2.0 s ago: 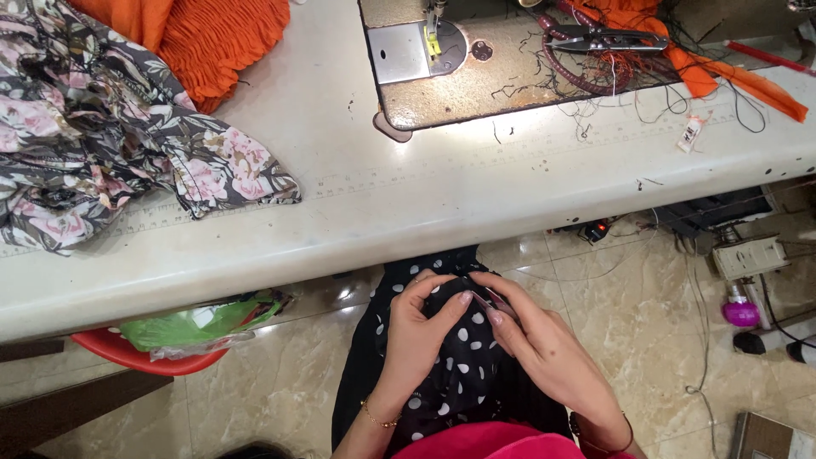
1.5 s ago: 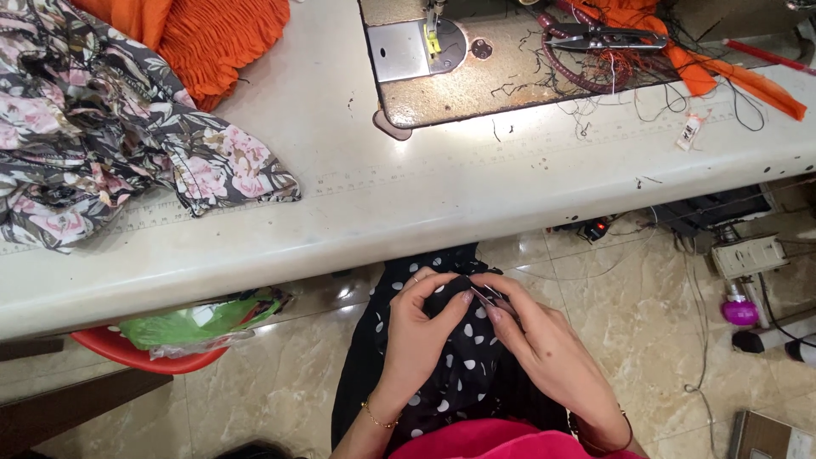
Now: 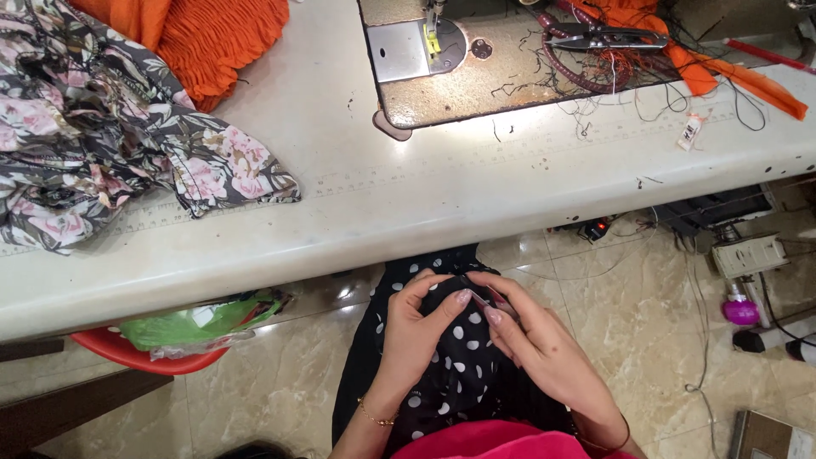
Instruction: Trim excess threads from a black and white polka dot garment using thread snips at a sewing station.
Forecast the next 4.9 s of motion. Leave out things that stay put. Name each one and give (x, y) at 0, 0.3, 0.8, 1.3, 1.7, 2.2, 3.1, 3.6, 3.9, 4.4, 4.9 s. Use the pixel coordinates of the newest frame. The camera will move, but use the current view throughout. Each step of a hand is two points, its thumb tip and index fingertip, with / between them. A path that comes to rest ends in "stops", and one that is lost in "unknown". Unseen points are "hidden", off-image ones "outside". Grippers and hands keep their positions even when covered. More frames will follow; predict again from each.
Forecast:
thread snips with pink handle: (495, 305) (501, 305) (496, 304) (497, 300) (512, 293) (519, 288) (490, 310) stops
right hand: (490, 312)/(471, 281) (500, 311)/(484, 280) (490, 311)/(478, 277) (495, 307)/(481, 279) (504, 303)/(495, 265) (499, 284)/(491, 290) (491, 310)/(475, 281) stops

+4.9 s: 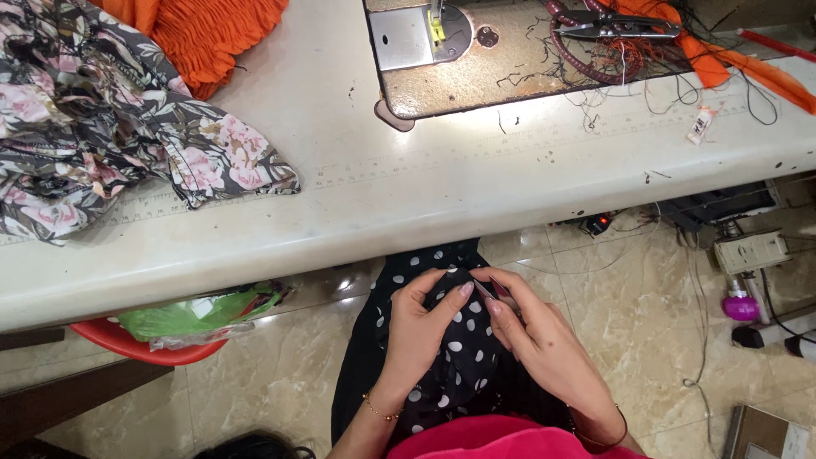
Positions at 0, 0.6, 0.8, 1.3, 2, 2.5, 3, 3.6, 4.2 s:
thread snips with pink handle: (497, 301) (506, 316) (498, 303) (500, 303) (500, 303) (501, 303) (535, 286) (520, 301) (525, 302)
left hand: (468, 287)/(471, 280) (468, 288)/(471, 280) (466, 287)/(470, 278) (469, 287)/(465, 275) (469, 288)/(460, 274) (471, 291)/(465, 279) (458, 288)/(461, 278) (474, 297)/(468, 284) (482, 297)/(485, 299)
right hand: (492, 304)/(479, 274) (496, 298)/(472, 278) (492, 301)/(471, 276) (493, 302)/(473, 275) (494, 304)/(475, 274) (495, 301)/(474, 279) (523, 278)/(497, 272) (491, 298)/(493, 287) (497, 284)/(499, 289)

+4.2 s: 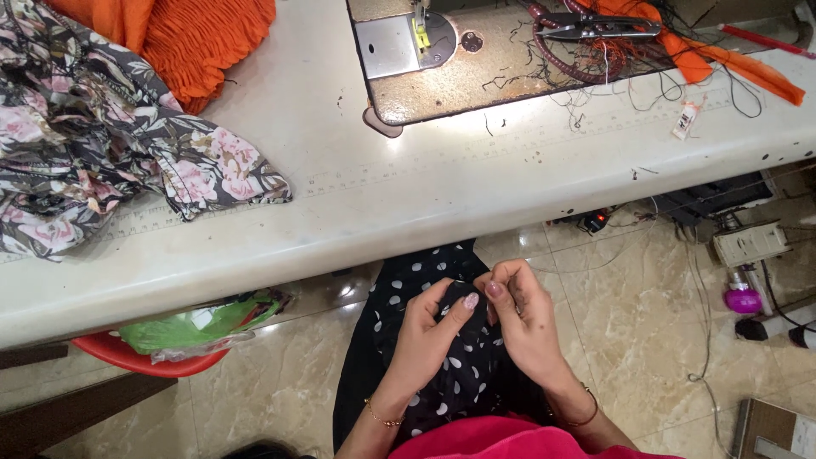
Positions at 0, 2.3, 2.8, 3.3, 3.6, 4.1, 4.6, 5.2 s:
black and white polka dot garment: (459, 344) (446, 336) (445, 329) (438, 320) (447, 340) stops
thread snips with pink handle: (515, 301) (504, 299) (501, 295) (510, 295) (506, 302) (494, 333) (518, 303) (481, 321)
right hand: (487, 285)/(490, 289) (474, 296)/(478, 289) (470, 295)/(473, 287) (477, 294)/(478, 283) (473, 299)/(473, 287) (473, 313)/(473, 295) (481, 296)/(480, 283) (470, 299)/(466, 280)

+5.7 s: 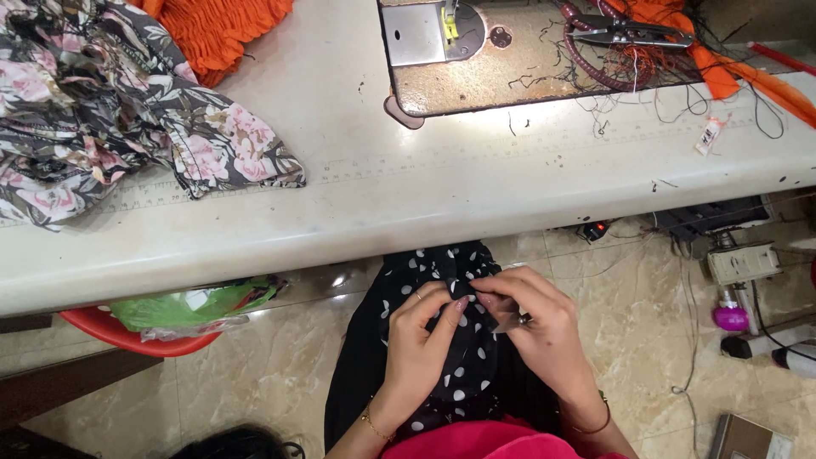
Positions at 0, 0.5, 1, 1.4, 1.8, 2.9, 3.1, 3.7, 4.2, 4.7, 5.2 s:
black and white polka dot garment: (459, 340) (463, 340) (463, 339) (463, 332) (456, 303) (459, 302) (458, 302) (459, 319) (454, 336) (453, 334) (448, 339)
thread snips with pink handle: (510, 319) (505, 317) (521, 301) (556, 275) (559, 221) (526, 225) (539, 223) (517, 265) (530, 272) (533, 264) (493, 296)
left hand: (462, 304)/(460, 299) (462, 305)/(459, 301) (466, 299)/(462, 297) (470, 290)/(466, 290) (468, 208)/(474, 203) (465, 213)/(475, 205) (465, 212)/(473, 209) (461, 270)/(423, 222) (457, 282)/(459, 281) (458, 275)/(462, 274) (462, 274)/(467, 269)
right hand: (490, 302)/(480, 281) (488, 302)/(486, 283) (491, 291)/(483, 271) (521, 266)/(526, 264) (532, 197)/(533, 200) (498, 219)/(499, 212) (506, 212)/(507, 213) (486, 260)/(485, 252) (492, 277)/(487, 270) (501, 263)/(499, 267) (493, 309)/(471, 266)

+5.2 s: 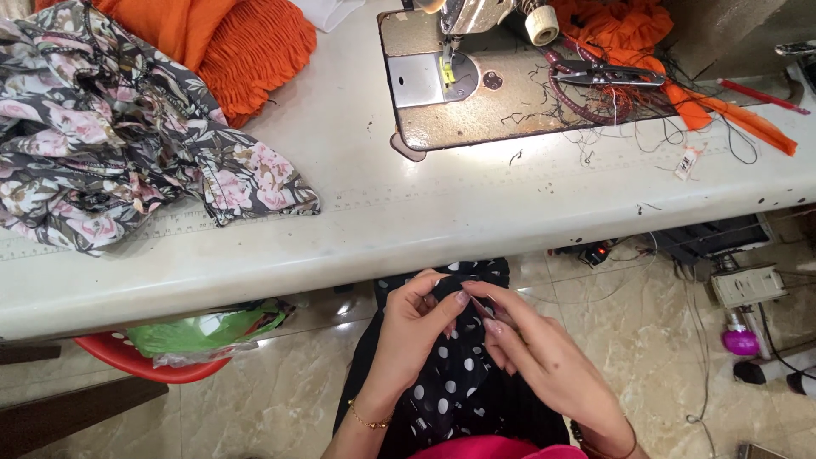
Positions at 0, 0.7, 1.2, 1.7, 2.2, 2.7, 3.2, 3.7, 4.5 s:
thread snips with pink handle: (493, 315) (494, 307) (492, 304) (491, 305) (499, 306) (500, 305) (492, 305) (494, 306) (523, 329)
left hand: (464, 295)/(469, 290) (467, 297)/(470, 292) (466, 297)/(469, 290) (466, 298)/(467, 287) (470, 298)/(472, 294) (467, 297)/(463, 294) (468, 300)/(469, 290) (470, 303)/(468, 291) (474, 311)/(476, 309)
right hand: (494, 327)/(472, 286) (491, 318)/(475, 280) (486, 316)/(469, 274) (488, 317)/(472, 273) (496, 307)/(471, 284) (497, 312)/(481, 278) (487, 315)/(472, 277) (489, 313)/(478, 278) (514, 307)/(483, 295)

